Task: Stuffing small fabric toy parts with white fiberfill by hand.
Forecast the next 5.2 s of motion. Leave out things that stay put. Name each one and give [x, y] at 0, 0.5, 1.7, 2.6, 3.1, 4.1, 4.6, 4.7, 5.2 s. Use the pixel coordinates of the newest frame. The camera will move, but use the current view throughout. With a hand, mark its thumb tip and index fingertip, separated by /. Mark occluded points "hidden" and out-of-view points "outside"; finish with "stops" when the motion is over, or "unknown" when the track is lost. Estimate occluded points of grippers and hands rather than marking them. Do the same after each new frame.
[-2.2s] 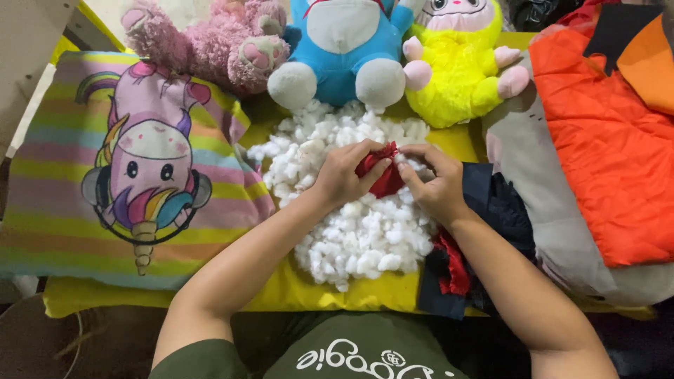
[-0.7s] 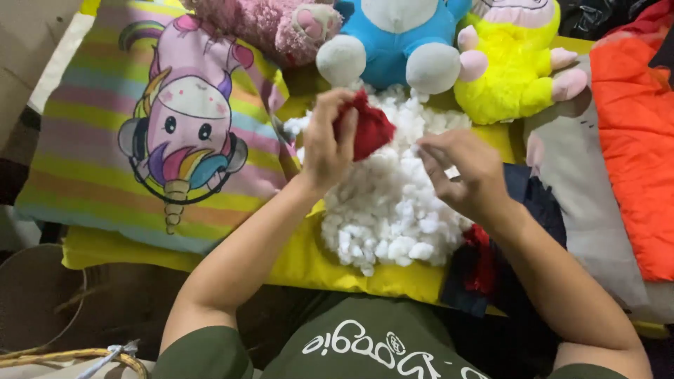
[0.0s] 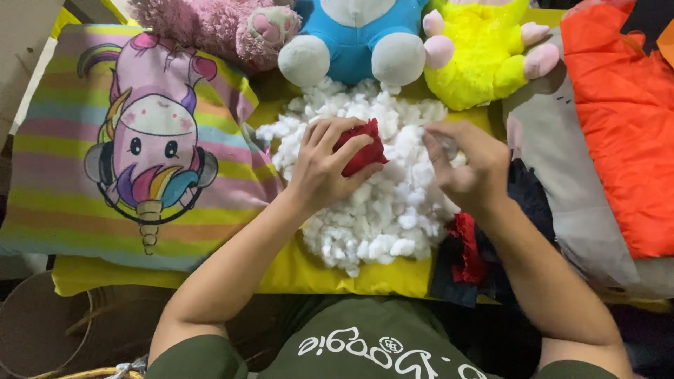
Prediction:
small red fabric pouch: [360, 149] [371, 162] [378, 165] [381, 168] [381, 168] [382, 169] [375, 154] [374, 145] [367, 147]
left hand: [380, 158]/[370, 140] [376, 166]/[374, 162] [382, 162]/[383, 165] [382, 163]/[387, 163] [383, 164]/[387, 166] [383, 165]/[385, 168] [373, 146]/[379, 148] [370, 136]/[376, 138] [359, 135]/[364, 136]
right hand: [421, 136]/[424, 131] [454, 176]/[470, 183] [406, 164]/[403, 156] [406, 161]/[415, 151] [414, 155]/[423, 147] [412, 159]/[419, 151] [415, 155]/[414, 145] [420, 157]/[412, 139] [415, 142]/[413, 131]

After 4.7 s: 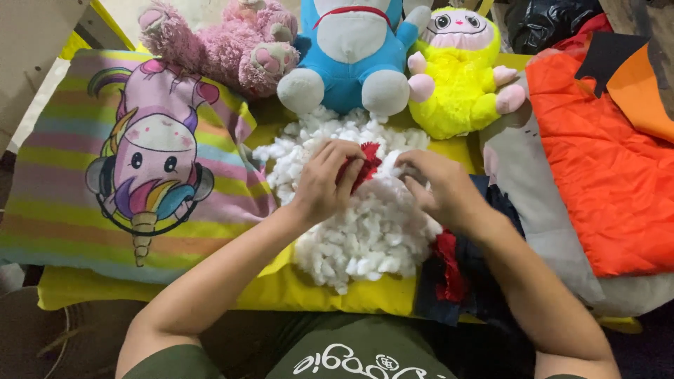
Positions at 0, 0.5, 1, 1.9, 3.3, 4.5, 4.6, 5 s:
small red fabric pouch: [362, 165] [356, 168] [360, 180] [362, 182] [358, 173] [360, 179] [364, 178] [348, 173]
left hand: [358, 157]/[364, 159] [349, 157]/[353, 157] [361, 175]/[365, 173] [360, 178]/[357, 157] [358, 171]/[357, 170] [319, 177]/[327, 166] [333, 172]/[346, 161] [387, 223]/[393, 204]
right hand: [405, 178]/[396, 162] [400, 164]/[398, 155] [385, 178]/[388, 175] [390, 187]/[388, 173] [394, 176]/[399, 175] [386, 189]/[382, 172] [388, 178]/[386, 162] [347, 223]/[340, 160]

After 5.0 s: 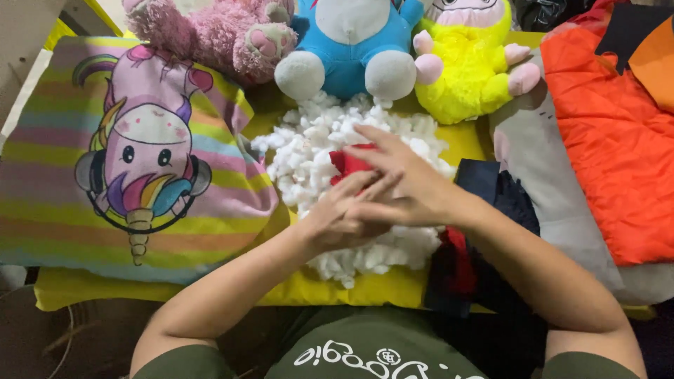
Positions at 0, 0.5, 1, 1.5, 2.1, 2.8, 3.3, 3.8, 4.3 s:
small red fabric pouch: [353, 163] [353, 163] [369, 168] [375, 170] [375, 171] [371, 172] [367, 164] [369, 171] [374, 173]
left hand: [394, 216]/[401, 195] [398, 222]/[401, 199] [359, 168]/[364, 157] [369, 177]/[376, 166] [371, 176]/[377, 166] [374, 174]/[375, 171] [354, 165]/[367, 166] [367, 172]/[373, 169] [370, 173]/[377, 171]
right hand: [353, 217]/[344, 150] [345, 220]/[348, 154] [462, 156]/[440, 112] [449, 136]/[448, 117] [475, 189]/[444, 165] [468, 176]/[450, 169] [393, 182]/[386, 172] [386, 181]/[384, 175] [384, 186]/[381, 186]

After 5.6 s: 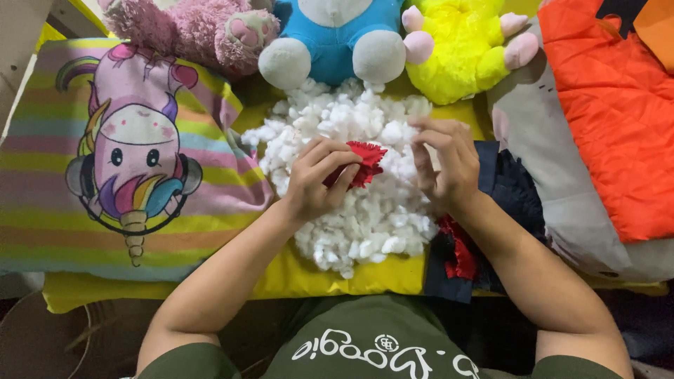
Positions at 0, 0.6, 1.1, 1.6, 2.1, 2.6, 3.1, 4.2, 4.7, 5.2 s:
small red fabric pouch: [360, 163] [362, 166] [363, 164] [362, 163] [361, 160] [365, 162] [363, 164] [343, 153] [346, 152] [353, 164]
left hand: [354, 160]/[359, 161] [364, 164]/[366, 166] [360, 160]/[366, 160] [363, 159]/[370, 157] [361, 157]/[367, 151] [363, 159]/[369, 153] [367, 166]/[373, 162] [341, 156]/[354, 131] [340, 155]/[353, 137] [362, 166]/[368, 149]
right hand: [413, 140]/[410, 141] [383, 166]/[380, 162] [381, 168]/[373, 168] [375, 168]/[372, 166] [383, 166]/[367, 161] [385, 171]/[370, 164] [379, 178]/[365, 171] [390, 159]/[386, 150] [396, 146]/[388, 137] [386, 167]/[374, 157]

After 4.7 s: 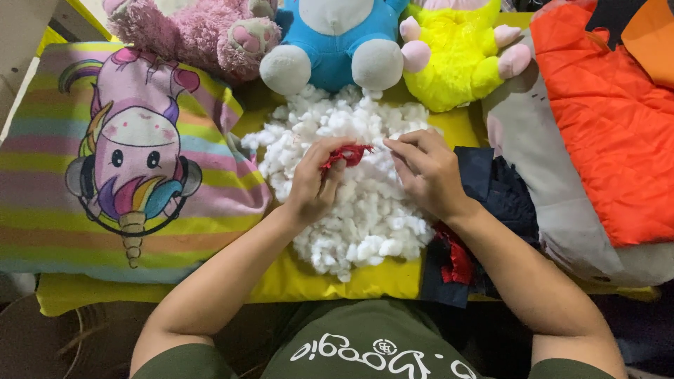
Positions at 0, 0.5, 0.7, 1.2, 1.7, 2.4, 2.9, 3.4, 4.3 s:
small red fabric pouch: [345, 156] [352, 167] [341, 155] [347, 159] [347, 165] [352, 176] [359, 183] [352, 185] [364, 178]
left hand: [340, 158]/[353, 141] [360, 170]/[367, 153] [334, 154]/[349, 142] [343, 158]/[354, 149] [364, 171]/[361, 146] [364, 176]/[370, 163] [370, 185]/[373, 170] [377, 187]/[375, 166] [360, 174]/[367, 175]
right hand: [394, 151]/[386, 142] [384, 170]/[372, 160] [397, 159]/[397, 156] [365, 193]/[351, 185] [385, 175]/[382, 161] [373, 184]/[362, 172] [368, 186]/[361, 183] [372, 180]/[368, 179] [367, 187]/[367, 179]

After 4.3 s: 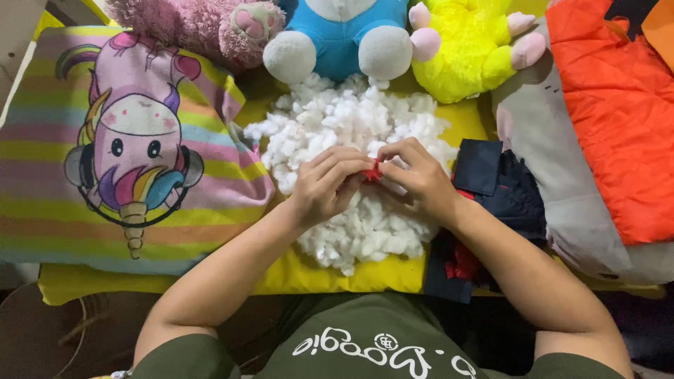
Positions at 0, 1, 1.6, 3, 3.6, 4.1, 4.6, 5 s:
small red fabric pouch: [370, 172] [368, 176] [372, 164] [391, 155] [416, 130] [474, 109] [497, 110] [497, 110]
left hand: [365, 168]/[372, 169] [361, 160]/[366, 158] [378, 177]/[368, 157] [373, 167]/[371, 165] [370, 165]/[363, 148] [380, 184]/[380, 178] [395, 186]/[393, 184] [446, 223]/[449, 222]
right hand: [372, 181]/[372, 172] [366, 190]/[377, 187] [396, 167]/[402, 145] [413, 149]/[418, 153] [440, 133]/[440, 146] [489, 112]/[511, 91] [537, 209]/[550, 173] [547, 270]/[553, 256]

